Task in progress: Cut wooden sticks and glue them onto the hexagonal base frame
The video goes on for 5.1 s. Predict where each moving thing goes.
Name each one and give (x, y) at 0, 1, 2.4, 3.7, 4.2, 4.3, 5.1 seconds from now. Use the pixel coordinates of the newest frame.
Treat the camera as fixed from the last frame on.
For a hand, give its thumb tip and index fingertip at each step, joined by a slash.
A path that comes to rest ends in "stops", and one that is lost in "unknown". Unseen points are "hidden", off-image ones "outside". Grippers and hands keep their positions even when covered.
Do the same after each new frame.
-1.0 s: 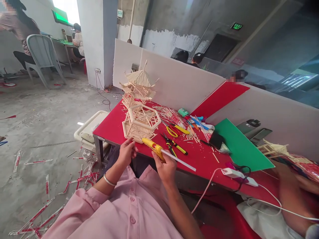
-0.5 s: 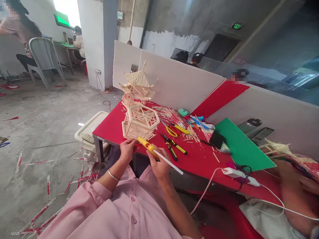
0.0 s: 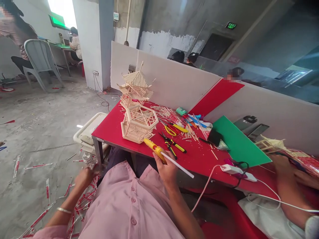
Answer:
yellow hot glue gun: (156, 149) (173, 130) (167, 134) (165, 133) (165, 133) (165, 136) (194, 147)
left hand: (99, 172)/(93, 176) (146, 136)/(143, 132) (126, 130)/(127, 130) (140, 130)/(139, 127) (140, 130)/(138, 128) (141, 131)/(138, 127) (129, 133)/(129, 131)
right hand: (155, 154)/(157, 148) (171, 133)/(173, 131) (164, 138)/(165, 135) (164, 135)/(164, 134) (163, 137)/(163, 135) (166, 139)/(165, 138) (197, 142)/(195, 146)

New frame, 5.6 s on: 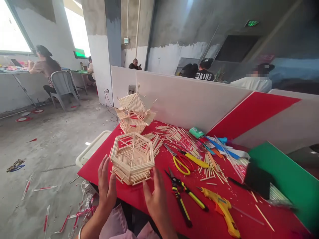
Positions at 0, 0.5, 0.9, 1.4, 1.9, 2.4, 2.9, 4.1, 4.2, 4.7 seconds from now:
long wooden stick: hidden hidden hidden hidden hidden (168, 107) (153, 105) stops
left hand: (113, 173)/(108, 158) (111, 162)/(107, 149) (105, 143)/(104, 144) (103, 139)/(103, 141) (110, 132)/(111, 134) (134, 122)/(135, 122) (141, 121)/(142, 120) stops
right hand: (145, 180)/(152, 166) (145, 183)/(145, 167) (162, 150)/(161, 150) (154, 142)/(156, 141) unknown

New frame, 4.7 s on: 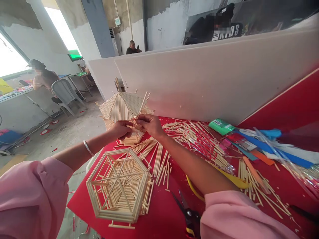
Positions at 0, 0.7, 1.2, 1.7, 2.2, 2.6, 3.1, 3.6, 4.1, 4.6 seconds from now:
black and yellow snips: (190, 219) (190, 219) (190, 219) (190, 219) (190, 219) (190, 219) (190, 219) (190, 219) (190, 219) (195, 232)
long wooden stick: (141, 109) (141, 109) (142, 108) (141, 107) (143, 107) (174, 104) outside outside outside (195, 225)
left hand: (131, 130)/(135, 127) (130, 132)/(134, 128) (131, 131)/(135, 128) (132, 130)/(134, 127) (131, 130)/(135, 127) (130, 151)/(134, 150) outside outside outside outside
right hand: (135, 120)/(136, 119) (135, 120)/(135, 119) (136, 120)/(135, 118) (136, 119)/(136, 117) (137, 117)/(135, 117) (159, 125)/(156, 124) outside outside outside outside/(198, 230)

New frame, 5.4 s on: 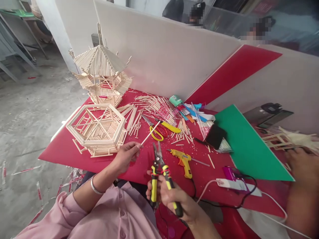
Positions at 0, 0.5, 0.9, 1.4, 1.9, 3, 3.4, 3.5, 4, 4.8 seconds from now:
black and yellow snips: (161, 176) (154, 165) (154, 164) (156, 165) (158, 169) (157, 169) (151, 163) (147, 162) stops
long wooden stick: (149, 135) (155, 138) (157, 140) (158, 143) (153, 141) (151, 146) (146, 143) stops
left hand: (143, 144)/(142, 149) (147, 146)/(141, 155) (145, 148)/(142, 155) (148, 150)/(146, 157) (146, 149)/(142, 156) (142, 153)/(140, 158) (139, 150)/(139, 153) (139, 149)/(139, 151) (141, 149)/(141, 152) (139, 146)/(138, 148)
right hand: (167, 197)/(151, 179) (160, 183)/(152, 156) (158, 182)/(149, 155) (161, 183)/(155, 158) (162, 186)/(155, 167) (163, 183)/(157, 165) (156, 176)/(157, 155) (153, 174)/(154, 153) (148, 172)/(152, 154) (156, 131)/(158, 120)

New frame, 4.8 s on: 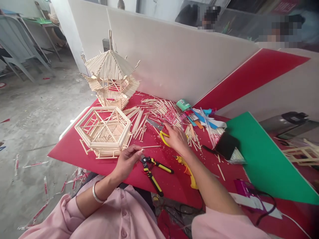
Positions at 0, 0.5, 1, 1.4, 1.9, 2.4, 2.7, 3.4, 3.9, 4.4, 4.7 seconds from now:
hexagonal stick base frame: (104, 131) (104, 131) (104, 131) (104, 131) (104, 131) (104, 131) (102, 130) (83, 123) stops
yellow-handled scissors: (162, 134) (162, 170) (161, 173) (162, 172) (167, 152) (156, 124) (158, 129) stops
short cut stick piece: (141, 151) (140, 151) (140, 152) (140, 152) (142, 149) (133, 153) (131, 158) (112, 148) (125, 129) (127, 124) (127, 125)
left hand: (144, 151)/(143, 152) (145, 152)/(145, 152) (146, 153)/(146, 157) (146, 153)/(145, 160) (144, 148)/(143, 155) (134, 151)/(135, 156) (131, 158)/(132, 162) (112, 147)/(113, 150) (129, 128)/(126, 132) (129, 122)/(128, 126) (129, 123)/(127, 127)
right hand: (162, 136)/(164, 124) (154, 170)/(153, 150) (154, 172)/(153, 154) (154, 172)/(153, 154) (159, 149)/(162, 139) (152, 127)/(153, 121) (132, 134)/(126, 125) (129, 123)/(131, 121) (133, 122)/(136, 120) (134, 121)/(128, 121) (136, 125)/(133, 127)

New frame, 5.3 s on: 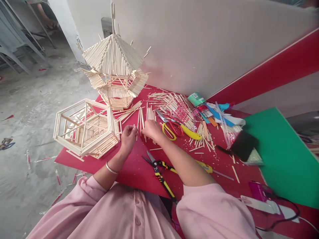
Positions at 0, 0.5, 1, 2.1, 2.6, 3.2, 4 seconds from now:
black and yellow snips: (159, 169) (159, 169) (159, 169) (159, 169) (160, 173) (158, 181) (149, 159)
short cut stick piece: (134, 127) (136, 129) (139, 143) (141, 147) (141, 146) (141, 146) hidden
thin wooden stick: hidden (147, 122) (148, 134) (146, 139) (148, 140) stops
left hand: (137, 126)/(135, 129) (140, 128)/(137, 130) (140, 144)/(141, 142) (142, 148)/(144, 148) (142, 148)/(144, 147) (142, 147)/(144, 150) (138, 147)/(141, 153)
right hand: (141, 131)/(144, 127) (146, 128)/(146, 130) (143, 142)/(141, 141) (149, 152)/(149, 142) (164, 189)/(170, 170) (157, 201)/(154, 175) (151, 172)/(158, 154)

